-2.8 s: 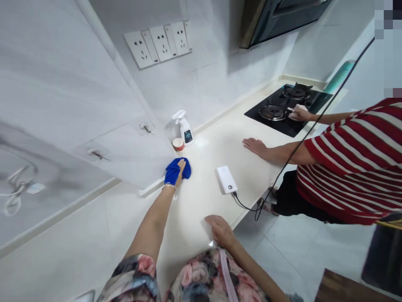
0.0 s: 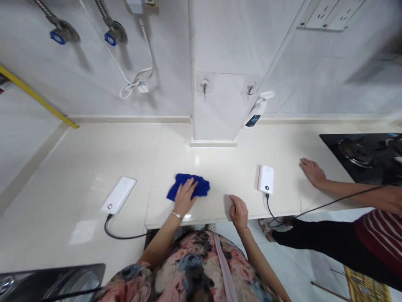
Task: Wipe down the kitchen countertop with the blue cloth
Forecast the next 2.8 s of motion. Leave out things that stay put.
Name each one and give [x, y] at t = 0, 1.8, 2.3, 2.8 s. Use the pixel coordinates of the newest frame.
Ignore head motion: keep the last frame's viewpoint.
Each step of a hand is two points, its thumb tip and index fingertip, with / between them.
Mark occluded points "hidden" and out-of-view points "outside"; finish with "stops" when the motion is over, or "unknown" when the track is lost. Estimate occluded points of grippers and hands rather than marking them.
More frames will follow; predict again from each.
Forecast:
blue cloth: [188, 186] [229, 184] [229, 183] [230, 172]
left hand: [193, 195]/[196, 182] [228, 162]/[228, 172] [218, 173]/[218, 172] unknown
right hand: [234, 205]/[229, 196] [255, 166]/[242, 172] [243, 172]/[246, 164] [230, 172]/[239, 161]

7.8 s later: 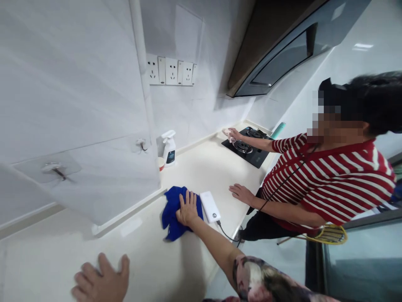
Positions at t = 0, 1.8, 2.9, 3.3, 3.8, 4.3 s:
blue cloth: [180, 211] [191, 260] [191, 240] [189, 225] [191, 269] [181, 225]
right hand: [176, 211]/[180, 194] [193, 261]/[185, 238] [197, 236]/[189, 220] [193, 223]/[188, 208] [194, 272]/[187, 247] [182, 224]/[180, 207]

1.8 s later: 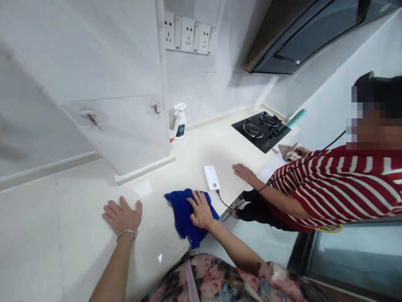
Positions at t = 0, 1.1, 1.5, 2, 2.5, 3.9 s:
blue cloth: [190, 214] [191, 200] [190, 189] [189, 220] [183, 189] [171, 239]
left hand: [138, 202]/[121, 197] [136, 203]/[121, 199] [136, 204]/[120, 199] [136, 203]/[121, 198] [136, 204]/[120, 199] [126, 189]/[126, 183]
right hand: [191, 215]/[186, 198] [196, 198]/[191, 185] [194, 188]/[191, 176] [191, 223]/[187, 204] [185, 188]/[184, 174] [177, 233]/[161, 227]

